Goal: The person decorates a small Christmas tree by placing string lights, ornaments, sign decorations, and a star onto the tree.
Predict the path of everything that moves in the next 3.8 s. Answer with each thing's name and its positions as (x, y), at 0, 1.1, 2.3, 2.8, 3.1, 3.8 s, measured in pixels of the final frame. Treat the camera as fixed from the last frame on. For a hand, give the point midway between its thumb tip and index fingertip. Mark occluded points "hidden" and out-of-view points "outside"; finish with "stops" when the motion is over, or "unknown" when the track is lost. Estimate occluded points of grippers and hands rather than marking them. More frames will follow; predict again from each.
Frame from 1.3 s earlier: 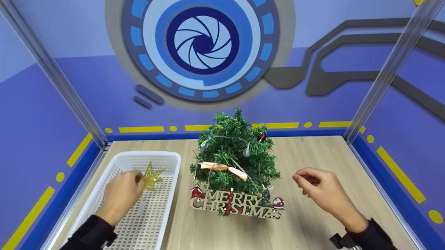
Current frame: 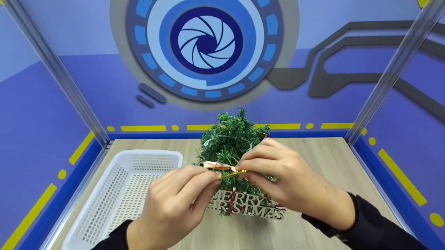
gold star tree topper: (230, 174) (249, 83) (242, 91) (243, 91) stops
left hand: (222, 181) (224, 102) (228, 112) (229, 113) (229, 113) (225, 113)
right hand: (241, 175) (253, 100) (250, 110) (251, 112) stops

